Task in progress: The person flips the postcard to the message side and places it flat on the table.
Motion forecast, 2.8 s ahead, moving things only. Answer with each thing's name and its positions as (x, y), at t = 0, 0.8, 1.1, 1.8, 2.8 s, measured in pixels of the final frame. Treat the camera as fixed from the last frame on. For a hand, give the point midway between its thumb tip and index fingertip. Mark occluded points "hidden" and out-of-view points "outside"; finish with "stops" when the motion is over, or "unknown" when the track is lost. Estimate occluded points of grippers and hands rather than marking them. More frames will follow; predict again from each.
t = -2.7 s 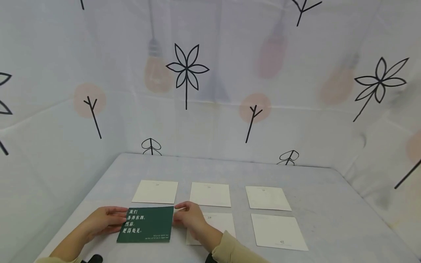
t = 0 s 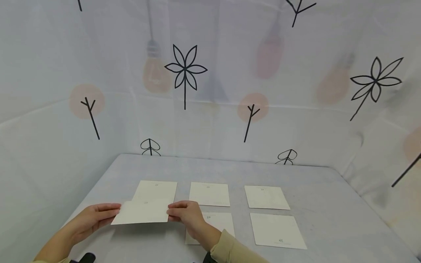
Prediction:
green postcard with white back: (143, 211) (143, 214) (143, 215) (144, 221) (144, 223)
left hand: (125, 212) (125, 211) (126, 213) (127, 219) (127, 221)
right hand: (173, 211) (173, 211) (172, 214) (173, 221) (173, 223)

